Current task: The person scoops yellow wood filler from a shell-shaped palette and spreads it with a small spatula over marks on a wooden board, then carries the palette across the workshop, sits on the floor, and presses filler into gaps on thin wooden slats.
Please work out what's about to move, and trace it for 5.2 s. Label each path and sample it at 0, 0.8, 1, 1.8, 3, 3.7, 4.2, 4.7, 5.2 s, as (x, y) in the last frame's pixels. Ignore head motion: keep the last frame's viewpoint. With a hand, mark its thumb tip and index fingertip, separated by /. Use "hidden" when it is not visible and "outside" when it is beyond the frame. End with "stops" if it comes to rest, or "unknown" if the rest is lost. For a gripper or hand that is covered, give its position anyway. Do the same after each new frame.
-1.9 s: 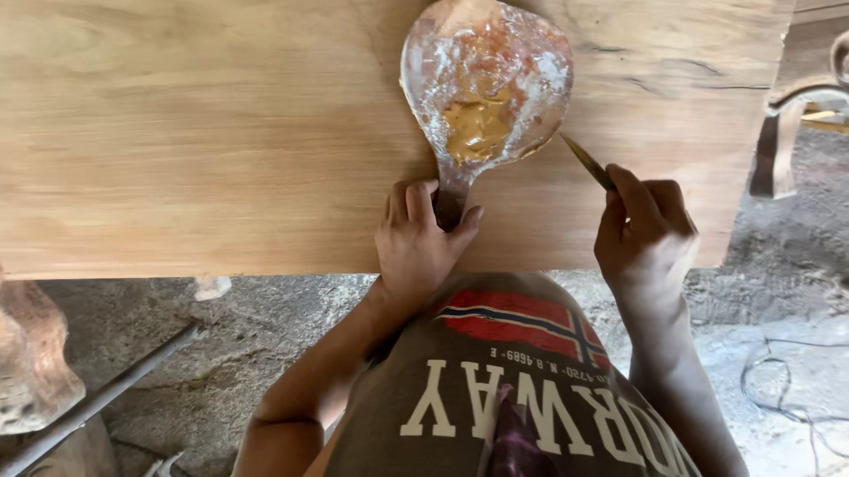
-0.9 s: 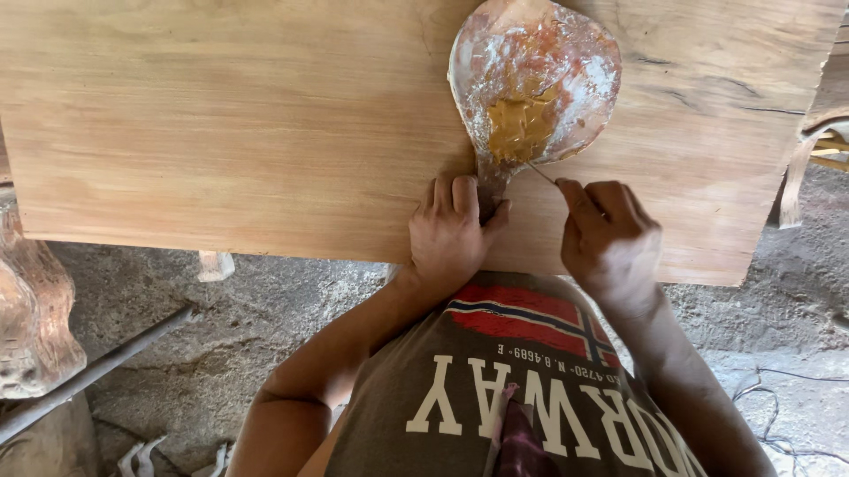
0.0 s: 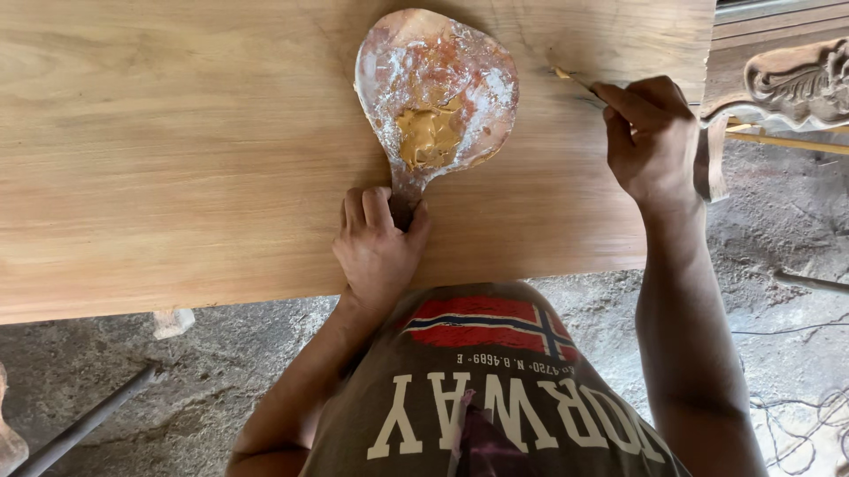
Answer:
small spatula: (581, 85) (584, 78) (611, 70) (584, 88) (601, 87) (629, 86) (600, 100) (598, 101) (610, 109)
right hand: (613, 108)/(602, 93) (631, 91)/(607, 93) (633, 81)/(622, 86) (595, 120)/(591, 93) (628, 105)/(614, 95) (658, 111)/(630, 90) (632, 120)/(618, 107) (633, 116)/(612, 112) (635, 130)/(622, 121)

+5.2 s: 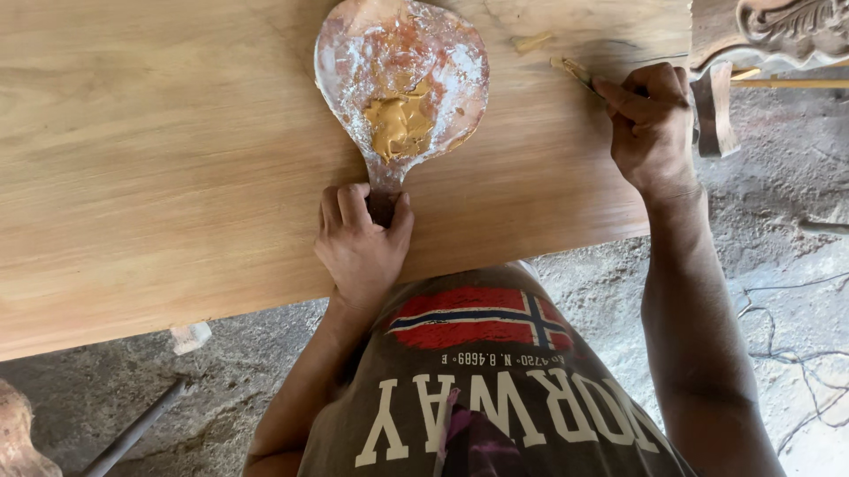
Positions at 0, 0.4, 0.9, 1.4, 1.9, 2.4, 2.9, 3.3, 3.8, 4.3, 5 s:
small spatula: (585, 81) (587, 76) (605, 85) (595, 93) (658, 73) (627, 45) (628, 51) (646, 49) (627, 59) (627, 64) (456, 145)
right hand: (615, 100)/(598, 92) (615, 81)/(597, 78) (635, 104)/(622, 91) (626, 122)/(608, 104) (681, 83)/(669, 73) (664, 60)/(645, 54) (661, 70)/(645, 60) (687, 56)/(665, 63) (630, 99)/(626, 72) (648, 97)/(643, 76) (491, 153)/(459, 144)

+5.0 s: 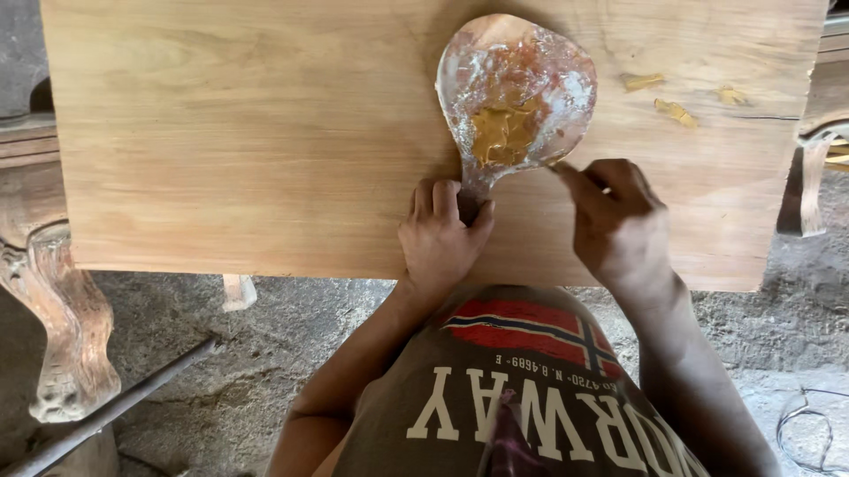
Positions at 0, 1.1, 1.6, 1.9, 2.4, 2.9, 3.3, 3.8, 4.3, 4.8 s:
shell-shaped palette with yellow filler: (512, 103) (504, 32) (507, 31) (499, 49) (501, 59) (500, 77) (505, 78) stops
small spatula: (552, 167) (808, 169) (770, 117) (753, 122) (782, 114) (756, 115) (751, 122) (744, 123) (744, 122) (781, 118)
left hand: (490, 204)/(460, 189) (482, 128)/(459, 120) (480, 116)/(459, 112) (473, 119)/(450, 119) (478, 121)/(455, 116) (472, 124)/(453, 120) (476, 122)/(454, 119) (478, 121)/(457, 116) (482, 117)/(461, 114) (477, 125)/(458, 121)
right hand: (585, 180)/(557, 166) (834, 191)/(830, 177) (800, 126)/(786, 115) (797, 135)/(776, 129) (816, 127)/(795, 117) (792, 117)/(781, 122) (785, 128)/(770, 130) (783, 133)/(764, 127) (786, 133)/(764, 123) (821, 127)/(804, 125)

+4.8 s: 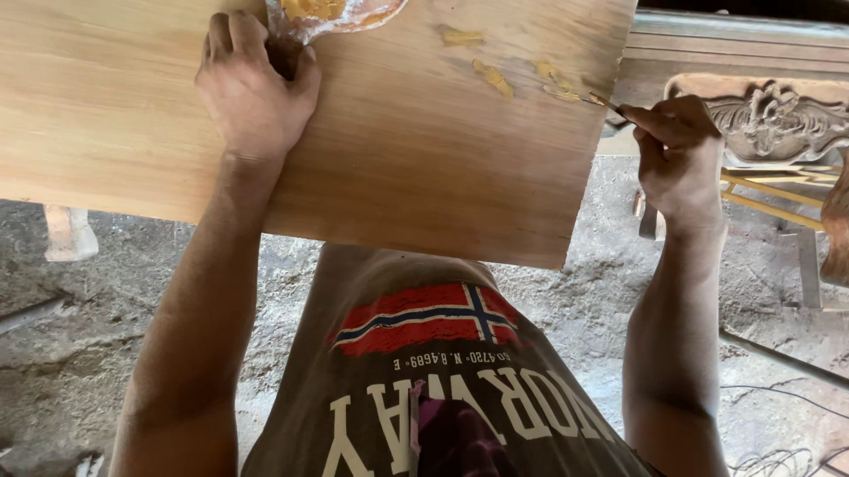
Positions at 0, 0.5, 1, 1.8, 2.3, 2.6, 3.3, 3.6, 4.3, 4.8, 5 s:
shell-shaped palette with yellow filler: (329, 13) (324, 3) (319, 14) (319, 21) (319, 16) outside (313, 7) (312, 14) (319, 18) (311, 18) (309, 13)
small spatula: (609, 106) (615, 95) (588, 123) (618, 108) (600, 117) (616, 106) (599, 130) (510, 135) (359, 93) (352, 122) (547, 134)
left hand: (298, 62)/(264, 49) (292, 58)/(260, 47) (284, 64)/(255, 51) (287, 68)/(258, 52) (286, 66)/(256, 47) (297, 54)/(259, 45) (298, 109)/(264, 98) (303, 120)/(269, 103) (309, 119)/(265, 105) (300, 119)/(264, 113) (301, 109)/(261, 102)
right hand: (639, 120)/(626, 115) (644, 109)/(628, 104) (622, 130)/(602, 131) (650, 118)/(633, 121) (626, 137)/(612, 139) (640, 119)/(624, 112) (610, 165)/(605, 140) (534, 170)/(526, 144) (376, 116)/(360, 89) (400, 156)/(374, 136) (573, 165)/(551, 138)

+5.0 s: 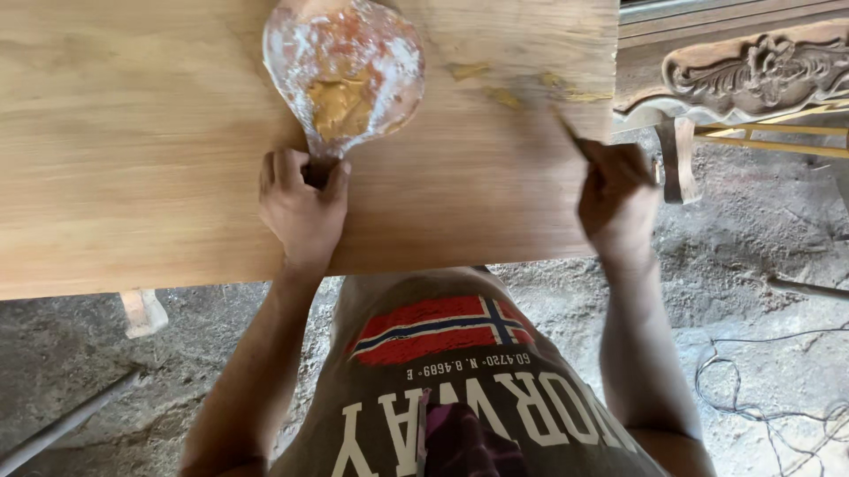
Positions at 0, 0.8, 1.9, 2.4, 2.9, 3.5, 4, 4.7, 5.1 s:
small spatula: (570, 133) (586, 104) (568, 106) (589, 100) (609, 92) (603, 91) (607, 106) (621, 75) (603, 112)
left hand: (348, 161)/(315, 164) (343, 145)/(312, 148) (345, 146)/(316, 147) (346, 147)/(316, 148) (345, 144)/(314, 145) (343, 143)/(312, 148) (338, 145)/(309, 146) (341, 147)/(311, 148) (335, 153)/(308, 153)
right hand: (601, 154)/(575, 135) (613, 105)/(602, 105) (602, 121)/(580, 112) (617, 111)/(606, 109) (648, 94)/(631, 96) (636, 89)/(620, 94) (643, 106)/(624, 107) (652, 75)/(639, 80) (635, 121)/(624, 120)

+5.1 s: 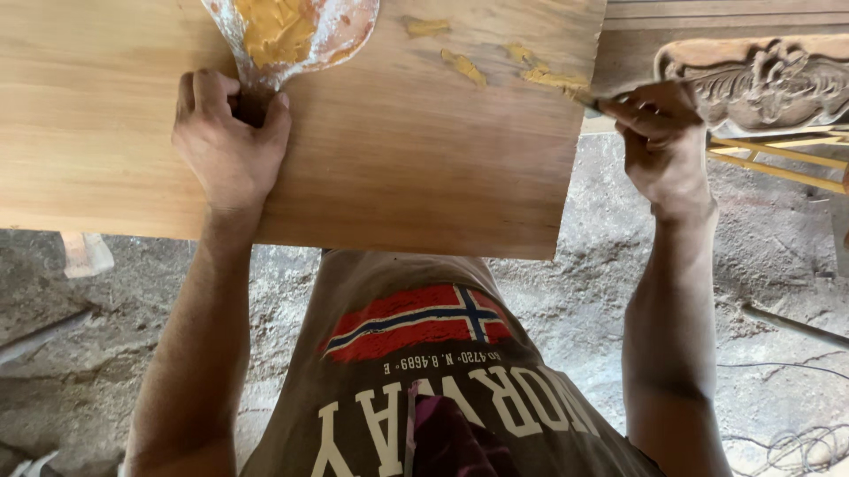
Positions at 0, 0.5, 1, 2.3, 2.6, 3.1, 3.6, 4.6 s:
shell-shaped palette with yellow filler: (285, 29) outside outside (285, 1) outside outside outside (284, 100)
small spatula: (588, 101) (568, 135) (576, 142) (496, 100) (524, 110) (539, 111) (453, 173) (444, 208)
left hand: (274, 106)/(237, 101) (278, 96)/(237, 94) (287, 132)/(248, 107) (297, 144)/(257, 111) (298, 143)/(258, 109) (299, 141)/(258, 109) (298, 139)/(247, 108) (245, 191)/(197, 144)
right hand: (621, 116)/(608, 113) (593, 156)/(582, 137) (571, 178)/(581, 145) (474, 142)/(493, 108) (505, 140)/(529, 109) (524, 137)/(543, 105) (457, 233)/(456, 192) (464, 232)/(467, 215)

